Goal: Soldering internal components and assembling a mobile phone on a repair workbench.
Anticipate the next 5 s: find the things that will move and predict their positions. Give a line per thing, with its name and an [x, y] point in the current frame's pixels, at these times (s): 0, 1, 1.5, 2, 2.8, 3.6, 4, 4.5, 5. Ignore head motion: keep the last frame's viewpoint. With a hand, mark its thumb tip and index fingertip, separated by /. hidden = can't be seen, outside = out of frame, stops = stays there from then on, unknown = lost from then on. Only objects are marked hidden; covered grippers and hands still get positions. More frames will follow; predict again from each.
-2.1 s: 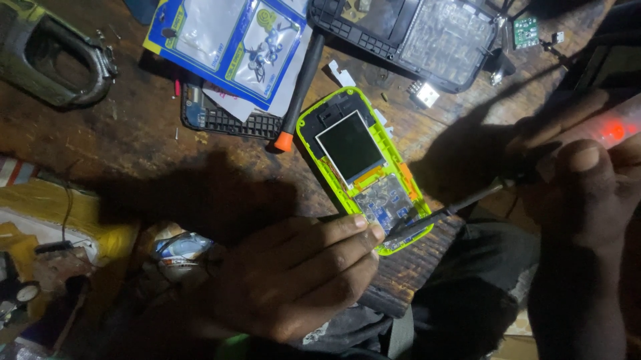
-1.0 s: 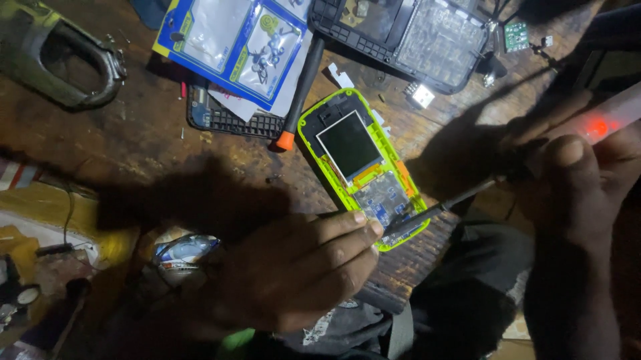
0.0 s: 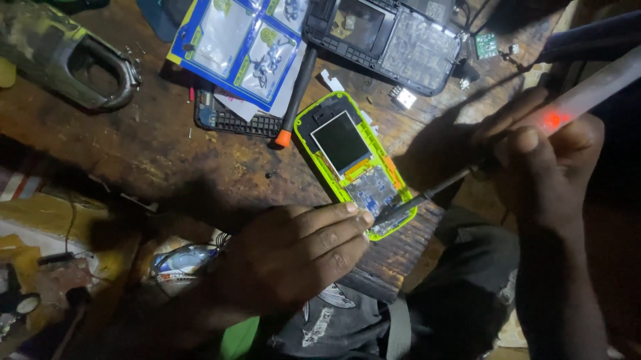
soldering iron with translucent handle and red light: [504, 149] [503, 145] [504, 146] [504, 144] [513, 144] [464, 353] outside outside [531, 260]
left hand: [352, 257]/[366, 243] [354, 252]/[366, 240] [357, 254]/[366, 243] [357, 254]/[365, 244] [358, 253]/[365, 242] outside outside outside [360, 305]/[364, 300]
right hand: [523, 134]/[503, 154] [522, 134]/[503, 151] [519, 135]/[502, 153] [522, 134]/[510, 152] [535, 131]/[517, 151] outside outside outside [534, 312]/[566, 257]

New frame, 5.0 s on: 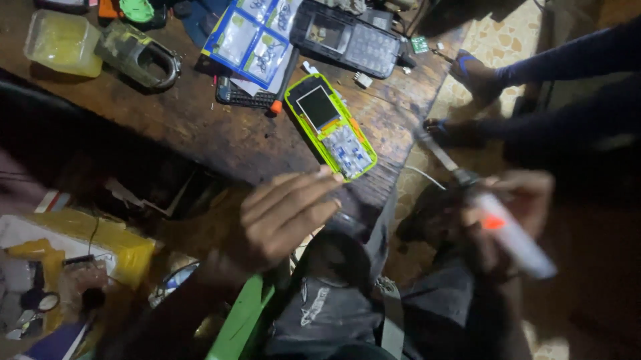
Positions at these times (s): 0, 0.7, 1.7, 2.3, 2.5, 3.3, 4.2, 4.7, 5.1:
soldering iron with translucent handle and red light: [475, 192] [465, 100] [448, 114] [442, 108] [443, 107] [444, 109] [445, 109] [444, 107] [450, 106]
left hand: [337, 210]/[340, 206] [338, 188]/[339, 175] [330, 182]/[337, 179] stops
right hand: [477, 227]/[503, 190] [483, 90]/[471, 95] [460, 98]/[454, 109] [450, 90]/[446, 104] [452, 88]/[450, 109] [451, 95]/[450, 106] [453, 93]/[452, 109] [453, 92]/[452, 106] [460, 91]/[462, 111]

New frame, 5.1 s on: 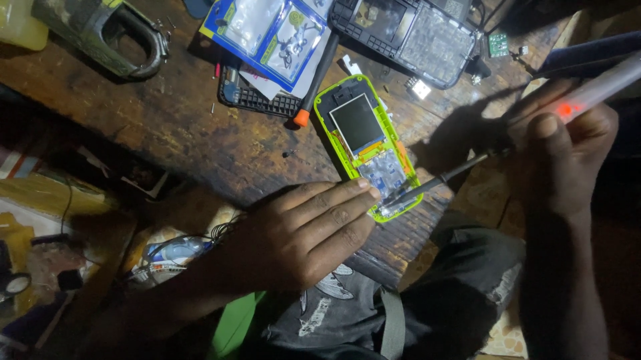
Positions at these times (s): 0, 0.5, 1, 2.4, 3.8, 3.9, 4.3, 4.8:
left hand: [362, 229]/[368, 220] [362, 228]/[369, 221] [371, 221]/[369, 216] [364, 213]/[364, 206] [362, 209]/[364, 200] stops
right hand: [544, 122]/[530, 141] [559, 123]/[537, 123] [560, 116]/[535, 129] [551, 113]/[521, 125] [553, 114]/[524, 121] [552, 114]/[524, 116] [547, 113]/[517, 110] [531, 109]/[510, 121]

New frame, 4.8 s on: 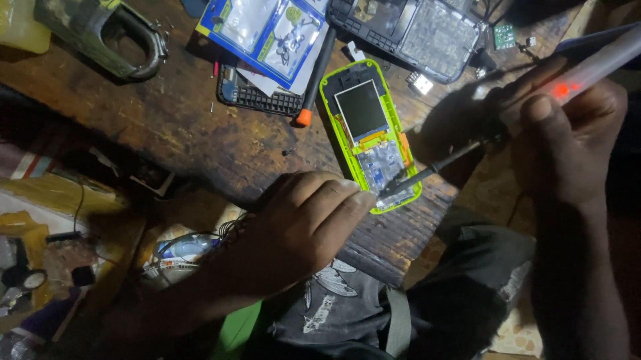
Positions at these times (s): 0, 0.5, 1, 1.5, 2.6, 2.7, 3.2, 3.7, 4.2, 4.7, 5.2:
soldering iron with translucent handle and red light: [515, 120] [511, 119] [503, 108] stops
left hand: [360, 208]/[368, 197] [362, 210]/[367, 198] [360, 209]/[368, 197] [365, 202]/[368, 194] [366, 204]/[372, 193] [367, 204]/[373, 194] [371, 200]/[372, 197] [369, 199]/[374, 196] [370, 203]/[372, 199] [370, 202]/[375, 194] [376, 200]/[378, 197]
right hand: [537, 101]/[516, 114] [530, 101]/[516, 107] [520, 84]/[508, 98] [519, 88]/[505, 98] [519, 88]/[507, 96] [520, 90]/[507, 98] [525, 85]/[511, 88] [525, 85]/[508, 93] [522, 84]/[505, 98] [525, 88]/[508, 89] [517, 89]/[506, 99]

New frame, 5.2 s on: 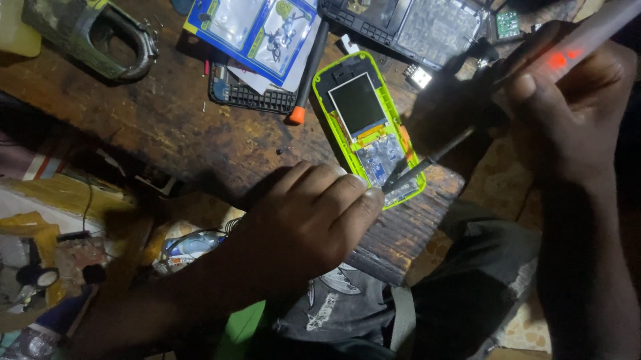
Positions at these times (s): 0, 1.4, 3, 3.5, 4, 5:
lime green opened mobile phone: [369, 130] [369, 130] [369, 130] [369, 130] [369, 130] [356, 233]
left hand: [371, 198]/[373, 195] [377, 198]/[374, 199] [332, 193]/[332, 184] [322, 200]/[322, 192] [293, 185]/[296, 177] [352, 270]/[360, 227]
right hand: [519, 79]/[508, 90] [534, 78]/[521, 79] unknown

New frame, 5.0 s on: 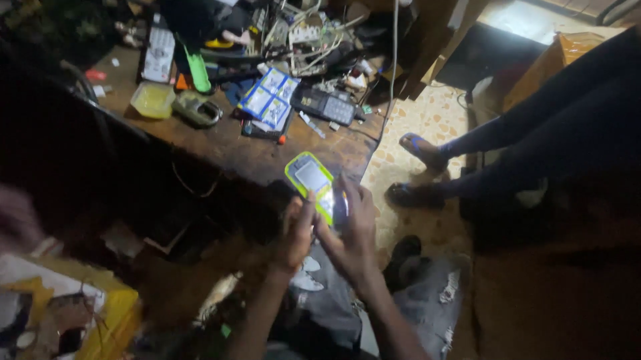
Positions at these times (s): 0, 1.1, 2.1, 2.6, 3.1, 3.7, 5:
lime green opened mobile phone: [316, 189] [343, 229] [347, 260] [347, 260] [334, 239] [298, 150] [302, 157]
left hand: [313, 191]/[318, 192] [361, 234]/[361, 212] [384, 270]/[357, 226] [383, 271]/[358, 229] [370, 251]/[360, 224] [327, 163]/[323, 163] [332, 169]/[323, 154]
right hand: [318, 213]/[342, 172] [370, 279]/[384, 261] [406, 299]/[415, 287] [403, 288]/[407, 271] [382, 286]/[401, 274] [326, 179]/[338, 176] [339, 180]/[338, 175]

